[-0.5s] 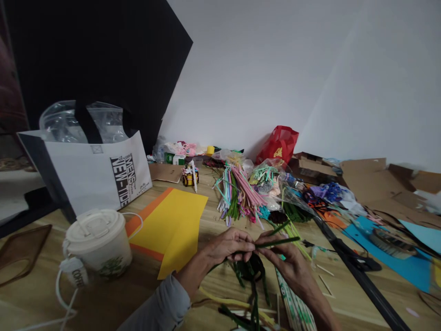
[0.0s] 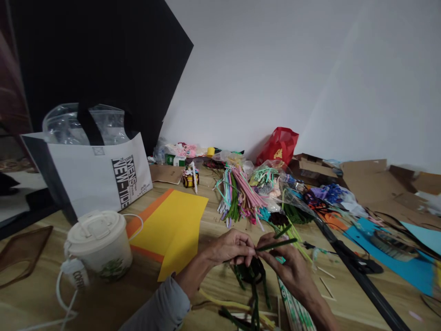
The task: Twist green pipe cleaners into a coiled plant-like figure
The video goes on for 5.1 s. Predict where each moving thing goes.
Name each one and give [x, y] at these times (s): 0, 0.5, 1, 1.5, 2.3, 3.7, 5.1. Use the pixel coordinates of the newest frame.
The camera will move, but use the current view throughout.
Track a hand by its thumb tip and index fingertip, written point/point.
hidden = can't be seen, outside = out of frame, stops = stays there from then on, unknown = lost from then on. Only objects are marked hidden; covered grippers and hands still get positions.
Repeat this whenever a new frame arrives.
left hand: [258, 254]/[255, 258] [259, 257]/[256, 260] [256, 249]/[256, 255] [256, 244]/[258, 251] [258, 248]/[256, 255] [251, 254]/[258, 254] [260, 248]/[259, 254]
right hand: [260, 252]/[254, 252] [262, 254]/[256, 255] [261, 245]/[261, 249] [263, 241]/[262, 246] [262, 252]/[256, 245] [260, 244]/[262, 251] [268, 242]/[263, 238]

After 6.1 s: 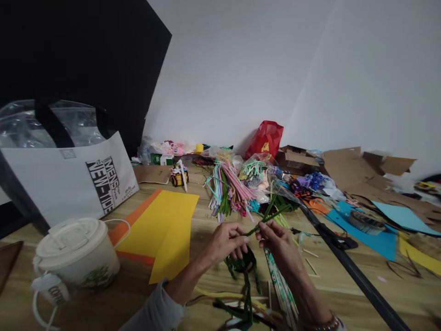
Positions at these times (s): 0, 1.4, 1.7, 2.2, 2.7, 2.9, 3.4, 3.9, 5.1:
left hand: [252, 240]/[247, 241] [246, 233]/[245, 240] [249, 240]/[247, 247] [246, 235]/[246, 242] [251, 242]/[250, 250] [251, 242]/[252, 251] [250, 233]/[248, 243] [253, 239]/[250, 246] [222, 211]/[222, 208]
right hand: [261, 225]/[260, 233] [252, 233]/[250, 238] [253, 236]/[251, 238] [252, 236]/[249, 234] [252, 237]/[250, 243] [254, 237]/[250, 242] [254, 233]/[251, 240] [252, 234]/[252, 243] [255, 232]/[255, 240]

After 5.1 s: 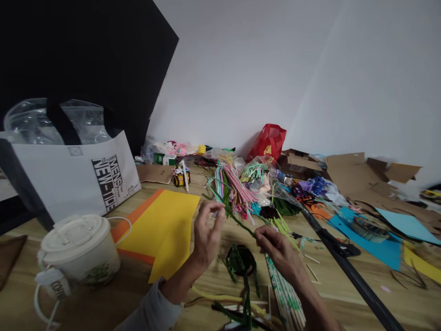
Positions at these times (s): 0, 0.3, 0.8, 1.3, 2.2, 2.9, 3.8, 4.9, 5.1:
left hand: [224, 212]/[224, 209] [249, 243]/[250, 244] [239, 234]/[242, 236] [244, 238]/[247, 242] [244, 238]/[246, 243] [248, 237]/[248, 248] [251, 242]/[249, 247] [251, 239]/[249, 247] [245, 238]/[245, 245]

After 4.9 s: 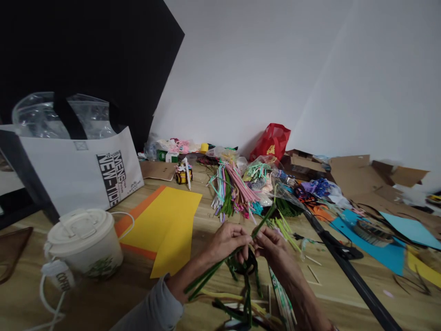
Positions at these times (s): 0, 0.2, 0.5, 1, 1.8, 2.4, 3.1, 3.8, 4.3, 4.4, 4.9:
right hand: [257, 235]/[254, 240] [257, 233]/[253, 241] [255, 235]/[254, 243] [255, 237]/[255, 245] [256, 240]/[252, 241] [255, 240]/[252, 242] [254, 239]/[252, 245] [253, 237]/[252, 241] [252, 238]/[248, 237] [252, 238]/[247, 237] [256, 234]/[257, 223]

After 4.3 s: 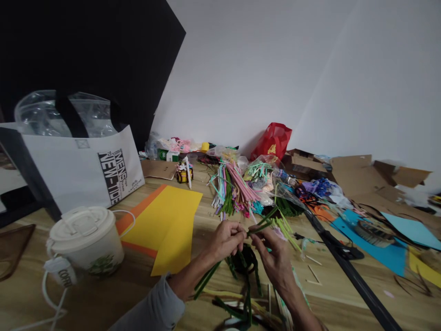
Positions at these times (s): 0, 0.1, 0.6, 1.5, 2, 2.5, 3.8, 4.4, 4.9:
bunch of long green pipe cleaners: [246, 234] [247, 235] [248, 233] [249, 235] [247, 239] [245, 246] [255, 243] [259, 247] [259, 251]
right hand: [252, 237]/[248, 236] [252, 237]/[247, 236] [256, 233]/[258, 223] [253, 236]/[252, 239] [254, 234]/[253, 242] [246, 241]/[246, 246] [253, 240]/[255, 249] stops

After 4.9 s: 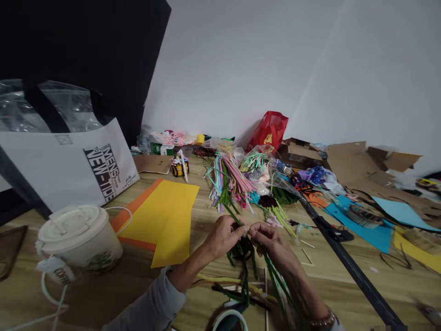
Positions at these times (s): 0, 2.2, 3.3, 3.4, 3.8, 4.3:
bunch of long green pipe cleaners: [255, 240] [261, 249] [259, 251] [259, 251] [255, 249] [250, 249]
coiled green pipe cleaner figure: [241, 249] hidden [235, 228] [235, 228] [236, 232] [233, 232]
right hand: [251, 231]/[251, 237] [259, 248]/[260, 256] [248, 250]/[250, 244] [248, 251]/[254, 239] [245, 245]/[244, 241] [243, 241]/[243, 238]

